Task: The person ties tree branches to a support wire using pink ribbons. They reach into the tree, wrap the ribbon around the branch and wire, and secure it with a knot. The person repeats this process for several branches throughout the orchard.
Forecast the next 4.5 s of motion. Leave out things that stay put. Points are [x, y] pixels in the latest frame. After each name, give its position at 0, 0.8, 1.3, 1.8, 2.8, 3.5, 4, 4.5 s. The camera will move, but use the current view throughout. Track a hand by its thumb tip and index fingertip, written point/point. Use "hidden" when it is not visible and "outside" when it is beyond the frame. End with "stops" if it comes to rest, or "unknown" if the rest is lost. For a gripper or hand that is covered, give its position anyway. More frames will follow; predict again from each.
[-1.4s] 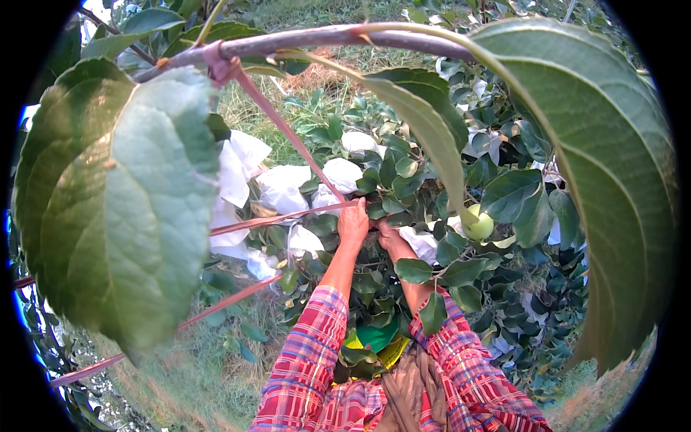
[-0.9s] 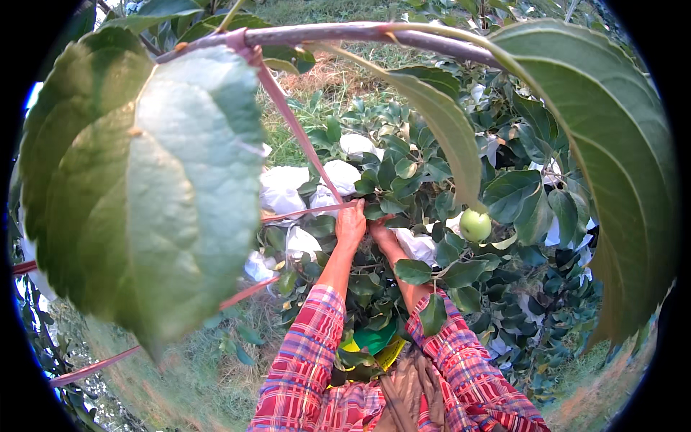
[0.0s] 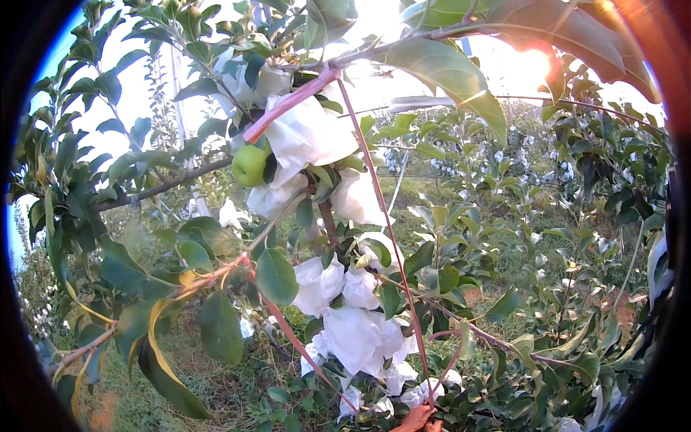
pink ribbon: [390, 229] [449, 367] [452, 366] [459, 364] [426, 352] [417, 345] [421, 340] [404, 329]
left hand: [435, 410]/[431, 412] [424, 419]/[439, 412] [425, 418]/[429, 412] [422, 427]/[429, 421] [428, 418]/[431, 403] [425, 415]/[427, 407] [430, 413]/[431, 411] [429, 411]/[429, 410]
right hand: [418, 400]/[415, 401] [445, 405]/[442, 411] [443, 409]/[437, 412] [431, 419]/[430, 419] [432, 423]/[434, 418] [428, 414]/[432, 413] [431, 418]/[430, 414] [431, 421]/[431, 417]

